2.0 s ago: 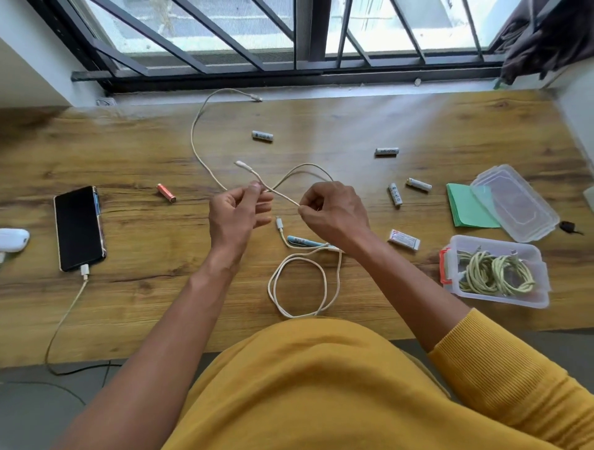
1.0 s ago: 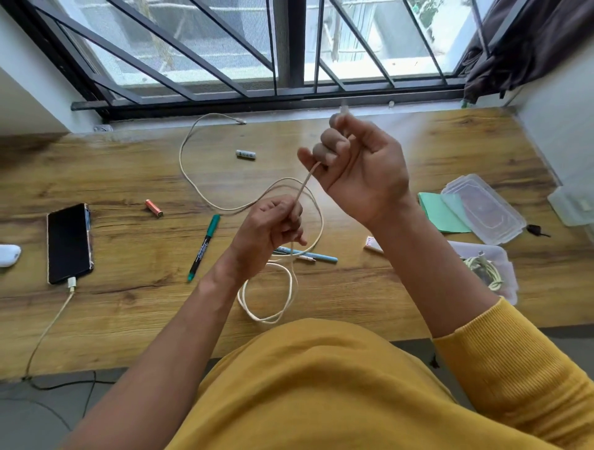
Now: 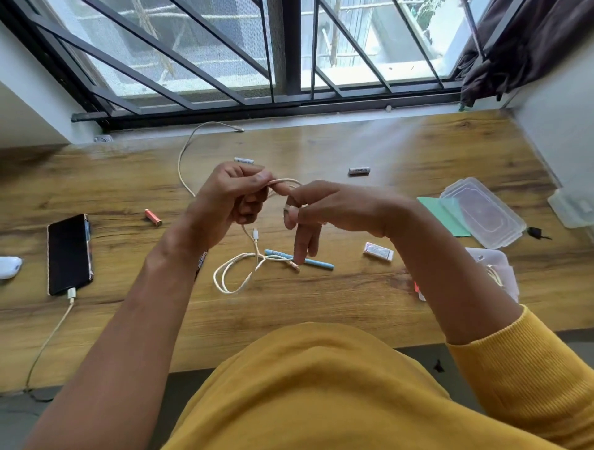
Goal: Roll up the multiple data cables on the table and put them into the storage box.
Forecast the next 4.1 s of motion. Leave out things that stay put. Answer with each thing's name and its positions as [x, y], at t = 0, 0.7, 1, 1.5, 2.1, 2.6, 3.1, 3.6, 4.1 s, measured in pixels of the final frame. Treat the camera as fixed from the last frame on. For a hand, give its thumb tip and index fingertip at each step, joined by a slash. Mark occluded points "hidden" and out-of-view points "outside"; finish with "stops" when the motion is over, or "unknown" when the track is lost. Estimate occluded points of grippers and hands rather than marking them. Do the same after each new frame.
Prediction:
white data cable with rose-gold plugs: [255, 256] [272, 246] [269, 240] [272, 218] [290, 166] [304, 155] [278, 198] [298, 152] [319, 140]
left hand: [270, 175]/[285, 192] [278, 169]/[292, 190] [286, 173]/[279, 201] [279, 177]/[272, 208] [276, 178]/[283, 201] [286, 178]/[274, 211] [274, 170]/[258, 202] [281, 166]/[288, 195] [285, 174]/[269, 213]
right hand: [293, 213]/[293, 226] [313, 132]/[291, 119] [309, 120]/[285, 141] [274, 231]/[288, 257] [295, 167]/[290, 176] [310, 142]/[297, 149] [284, 209]/[286, 240] [299, 155]/[275, 161] [332, 106]/[320, 119]

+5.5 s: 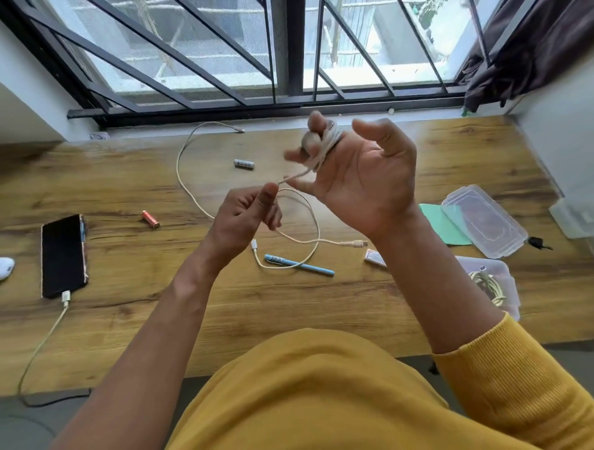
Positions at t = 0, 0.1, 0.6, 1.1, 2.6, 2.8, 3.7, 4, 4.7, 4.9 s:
white data cable with rose-gold plugs: [325, 148] [311, 150] [289, 197] [304, 152] [308, 178] [311, 182] [293, 176] [284, 184] [273, 183] [258, 178]
left hand: [278, 181]/[274, 221] [276, 178]/[275, 216] [268, 165]/[260, 199] [276, 178]/[276, 209] [283, 175]/[307, 180] [289, 177]/[302, 173] [274, 169]/[283, 159] [274, 177]/[285, 162] [266, 184]/[275, 162] [251, 168]/[258, 161]
right hand: [344, 132]/[301, 134] [331, 122]/[310, 167] [281, 227]/[300, 225] [299, 176]/[272, 150] [300, 151]/[309, 199] [303, 145]/[300, 206] [293, 155]/[274, 185] [284, 167]/[243, 183] [282, 190]/[244, 180] [285, 184]/[269, 173]

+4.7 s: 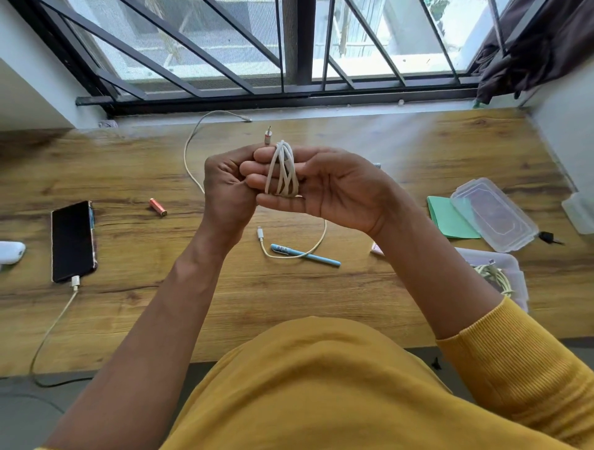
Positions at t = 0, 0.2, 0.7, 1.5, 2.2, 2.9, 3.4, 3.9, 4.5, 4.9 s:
white data cable with rose-gold plugs: [282, 170] [267, 165] [264, 162] [266, 146] [281, 148] [304, 163] [295, 150] [294, 154] [293, 159] [299, 165]
left hand: [274, 171]/[284, 149] [260, 155]/[267, 148] [256, 147]/[266, 147] [250, 126]/[255, 143] [257, 133]/[264, 145] [273, 157]/[286, 158] [257, 141]/[275, 156] [289, 162]/[288, 163] [291, 169]/[296, 168] [293, 176]/[302, 171]
right hand: [291, 177]/[253, 166] [294, 171]/[278, 160] [280, 180]/[276, 179] [274, 184]/[274, 176] [282, 172]/[305, 161] [304, 175]/[311, 168] [297, 163]/[304, 157] [293, 161]/[302, 158] [300, 165]/[308, 160] [301, 175]/[298, 168]

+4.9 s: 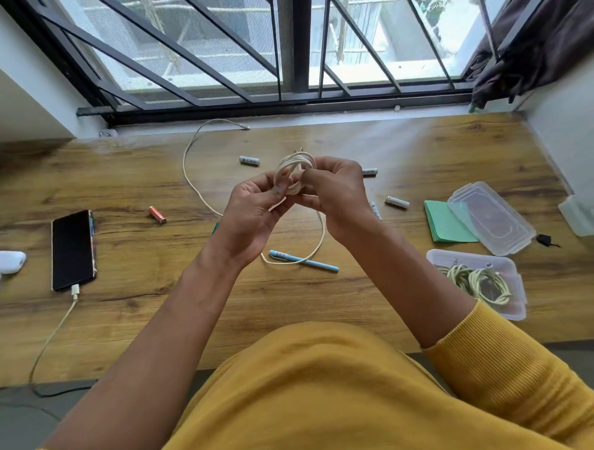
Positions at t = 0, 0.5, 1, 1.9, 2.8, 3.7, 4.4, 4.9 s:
white data cable with rose-gold plugs: [295, 172] [295, 181] [293, 183] [290, 176] [278, 158] [289, 171] [281, 182] [279, 180]
left hand: [289, 183]/[298, 178] [289, 188]/[294, 182] [286, 193]/[292, 193] [293, 169]/[278, 174] [270, 156]/[264, 154] [311, 184]/[298, 149] [302, 189]/[294, 163] [303, 191]/[287, 151]
right hand: [297, 182]/[294, 175] [296, 188]/[293, 186] [297, 199]/[287, 190] [294, 192]/[288, 188] [301, 160]/[286, 153] [303, 157]/[292, 158] [309, 157]/[311, 166] [307, 158]/[306, 166]

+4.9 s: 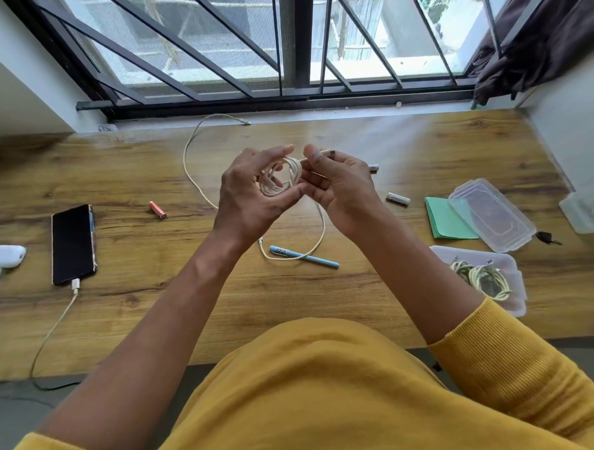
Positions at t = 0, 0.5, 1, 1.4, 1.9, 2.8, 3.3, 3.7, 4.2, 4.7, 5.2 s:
white data cable with rose-gold plugs: [280, 175] [285, 180] [280, 177] [281, 184] [285, 179] [284, 175] [287, 175] [299, 186] [333, 181] [391, 215] [475, 258]
left hand: [304, 187]/[289, 146] [304, 190]/[289, 151] [279, 174]/[270, 162] [278, 171]/[280, 163] [276, 166]/[276, 143] [281, 165]/[284, 136] [273, 168]/[273, 148] [286, 177]/[288, 160] [324, 192]/[328, 178] [379, 215]/[381, 202] [458, 249]/[457, 247]
right hand: [308, 153]/[307, 161] [295, 176]/[299, 161] [297, 169]/[291, 137] [278, 169]/[272, 156] [289, 181]/[299, 178] [293, 171]/[300, 168] [305, 172]/[311, 156] [321, 199]/[309, 189] [352, 189]/[341, 185] [401, 220]/[401, 215] [484, 259]/[494, 250]

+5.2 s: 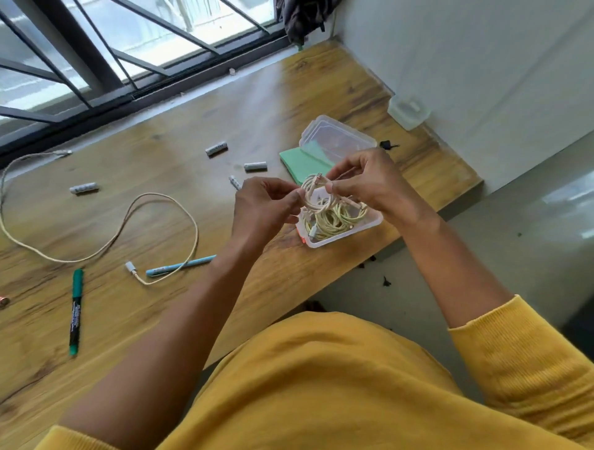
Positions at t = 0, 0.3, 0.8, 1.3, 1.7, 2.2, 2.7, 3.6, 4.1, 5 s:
white data cable with rose-gold plugs: [317, 193] [331, 209] [328, 216] [326, 219] [323, 211] stops
white data cable with white plugs: [88, 258] [88, 258] [88, 258] [88, 258] [88, 258] [88, 258] [88, 258] [55, 262] [71, 248] [7, 275]
left hand: [301, 192]/[301, 191] [312, 208]/[312, 206] [307, 210]/[307, 211] [304, 213]/[305, 212] [285, 200]/[283, 200] [186, 232]/[189, 224] [122, 254]/[117, 267] [89, 213]/[96, 206] [145, 210]/[161, 223] [86, 206]/[114, 208]
right hand: [328, 190]/[331, 179] [334, 204]/[339, 196] [330, 209]/[334, 204] [328, 210]/[329, 204] [330, 192]/[330, 183] [227, 204]/[223, 200] [158, 233]/[156, 231] [115, 212]/[107, 220] [70, 138]/[58, 166] [113, 174]/[113, 193]

